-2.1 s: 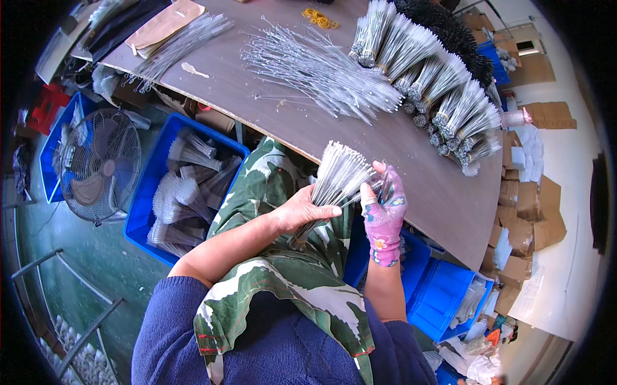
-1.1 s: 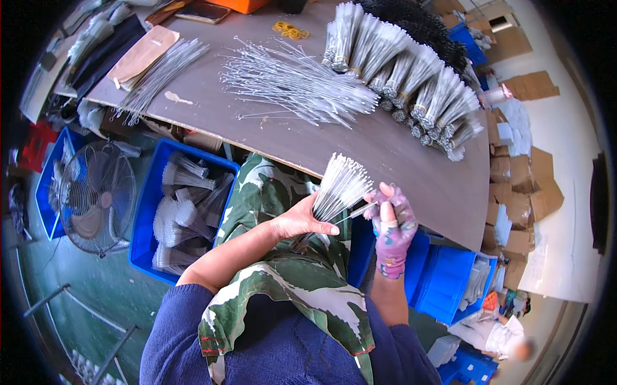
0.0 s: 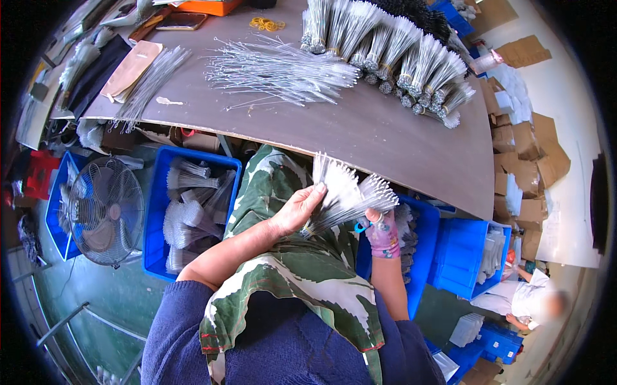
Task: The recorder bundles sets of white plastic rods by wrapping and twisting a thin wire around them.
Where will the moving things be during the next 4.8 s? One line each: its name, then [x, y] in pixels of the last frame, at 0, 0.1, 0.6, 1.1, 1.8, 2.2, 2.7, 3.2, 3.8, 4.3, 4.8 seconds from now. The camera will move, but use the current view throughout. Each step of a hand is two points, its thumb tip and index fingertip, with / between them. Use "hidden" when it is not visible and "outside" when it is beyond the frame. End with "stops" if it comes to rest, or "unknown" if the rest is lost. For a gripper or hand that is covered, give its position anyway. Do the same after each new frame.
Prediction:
bundle of white-tipped rods: [344, 200] [343, 200] [340, 199] [350, 195] [344, 167] [334, 167] [341, 176] [348, 184] [343, 179] [301, 165] [206, 143]
small snips with blue handle: [362, 225] [359, 227] [353, 225] [366, 224] [383, 165] [390, 172] [398, 180] [406, 182] [401, 170] [367, 143] [287, 87]
left hand: [324, 190]/[334, 192] [322, 193]/[333, 194] [316, 215]/[332, 189] [343, 221]/[351, 198] [345, 196]/[340, 178] [336, 198]/[337, 181] [345, 198]/[346, 187] [350, 204]/[352, 191] [343, 195]/[346, 187] [313, 186]/[313, 170] [231, 152]/[226, 145]
right hand: [367, 210]/[367, 188] [362, 213]/[365, 188] [355, 205]/[354, 194] [348, 213]/[361, 186] [372, 158]/[378, 146] [375, 164]/[376, 164] [377, 177]/[383, 160] [390, 174]/[393, 165] [378, 166]/[386, 155] [337, 153]/[343, 137] [271, 108]/[256, 93]

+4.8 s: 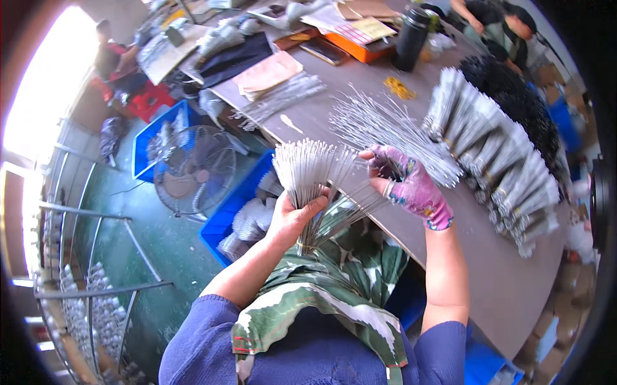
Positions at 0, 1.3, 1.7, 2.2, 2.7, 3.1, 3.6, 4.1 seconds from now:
bundle of white-tipped rods: [308, 183] [197, 226] [207, 225] [213, 226] [212, 226] [225, 221] [226, 220] [230, 225]
small snips with blue handle: [392, 171] [244, 165] [219, 155] [215, 155] [222, 161] [226, 156] [231, 150] [213, 168]
left hand: [324, 200]/[323, 191] [222, 222]/[215, 215] [224, 224]/[221, 218] [227, 230]/[226, 216] [222, 223]/[222, 210] [230, 224]/[230, 213] [209, 211]/[225, 197] [204, 216]/[240, 203]
right hand: [372, 183]/[365, 163] [238, 184]/[224, 172] [209, 185]/[201, 167] [208, 186]/[199, 166] [212, 190]/[217, 176] [201, 173]/[206, 156] [214, 183]/[215, 160] [200, 189]/[205, 173]

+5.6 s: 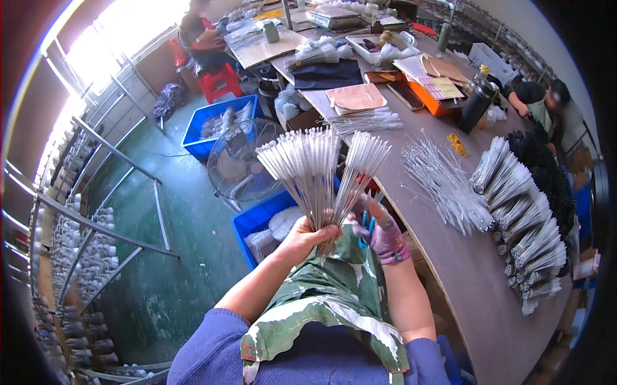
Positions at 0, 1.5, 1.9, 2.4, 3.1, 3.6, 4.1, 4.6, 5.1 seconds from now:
bundle of white-tipped rods: [321, 185] [360, 203] [419, 258] [415, 272] [409, 292] [402, 293] [400, 298] [398, 306] [398, 306]
small snips with blue handle: [366, 224] [390, 246] [402, 281] [411, 308] [427, 303] [422, 304] [433, 305] [440, 309] [416, 321]
left hand: [333, 228]/[337, 222] [344, 225]/[357, 218] [400, 292]/[401, 252] [409, 289]/[414, 276] [406, 284]/[418, 281] [397, 299]/[412, 291] [395, 300]/[411, 294] [395, 303]/[407, 298] [398, 300]/[407, 301]
right hand: [367, 198]/[349, 194] [381, 222]/[377, 207] [408, 279]/[415, 274] [406, 310]/[418, 298] [416, 301]/[435, 283] [414, 303]/[430, 284] [433, 303]/[436, 290] [448, 296]/[432, 300] [412, 315]/[404, 316]

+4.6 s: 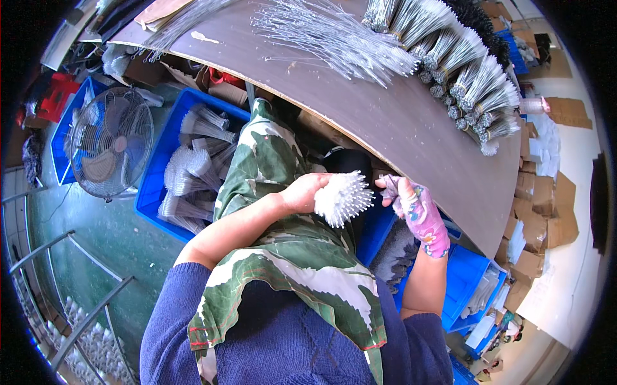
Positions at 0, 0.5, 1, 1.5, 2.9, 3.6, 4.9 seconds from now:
bundle of white-tipped rods: [341, 198] [341, 201] [339, 226] [386, 249] [382, 244] hidden hidden
small snips with blue handle: [396, 193] [372, 209] [357, 236] hidden hidden hidden hidden
left hand: [336, 197]/[346, 184] [337, 194]/[348, 188] [349, 220]/[375, 206] [287, 119]/[297, 103] [158, 216]/[158, 212] [201, 186]/[199, 187] [218, 164]/[218, 166]
right hand: [401, 176]/[380, 182] [364, 204]/[354, 209] [356, 213]/[351, 197] [387, 241]/[396, 234] [371, 254]/[378, 254] [387, 242]/[384, 243] [453, 33]/[453, 38]

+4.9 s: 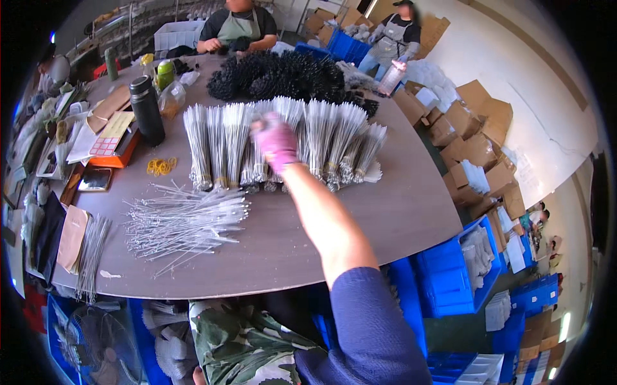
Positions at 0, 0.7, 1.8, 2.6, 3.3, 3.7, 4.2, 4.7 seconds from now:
bundle of white-tipped rods: [368, 151] [373, 143] [237, 314] [258, 323] [259, 324] [260, 323] stops
small snips with blue handle: hidden hidden hidden [285, 324] [284, 326] [282, 331] [273, 229] [273, 329]
left hand: [192, 339]/[194, 340] [186, 340]/[188, 341] [263, 333]/[253, 316] [277, 348]/[269, 325] [276, 350]/[271, 326] [278, 348]/[271, 325] [276, 345]/[260, 318] [275, 344]/[255, 315]
right hand: [265, 123]/[270, 125] [372, 154]/[368, 160] [283, 330]/[277, 318] [275, 333]/[270, 328] [273, 337]/[270, 331] [271, 332]/[272, 330] [267, 200]/[264, 209] [267, 332]/[261, 327]

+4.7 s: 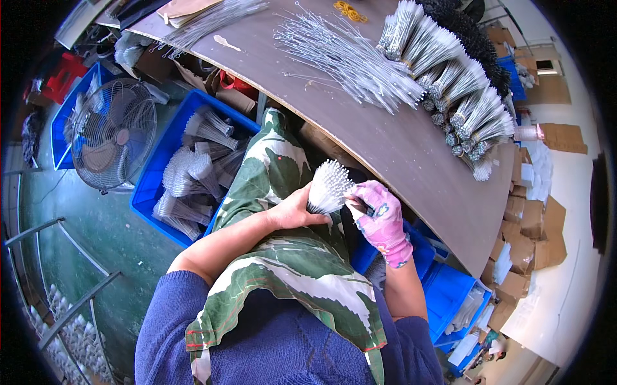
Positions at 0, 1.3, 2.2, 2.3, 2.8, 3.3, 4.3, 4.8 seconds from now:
small snips with blue handle: [362, 205] [384, 185] [374, 188] [375, 186] [383, 176] [438, 182] [341, 187] [344, 184]
single thin white rod: hidden hidden [352, 189] [395, 164] hidden hidden hidden hidden
right hand: [352, 203]/[354, 194] [368, 180]/[370, 175] [367, 184]/[371, 176] [432, 151]/[434, 153] [370, 170]/[370, 167] [444, 152]/[445, 154] [346, 199]/[341, 184] [346, 195]/[343, 178]

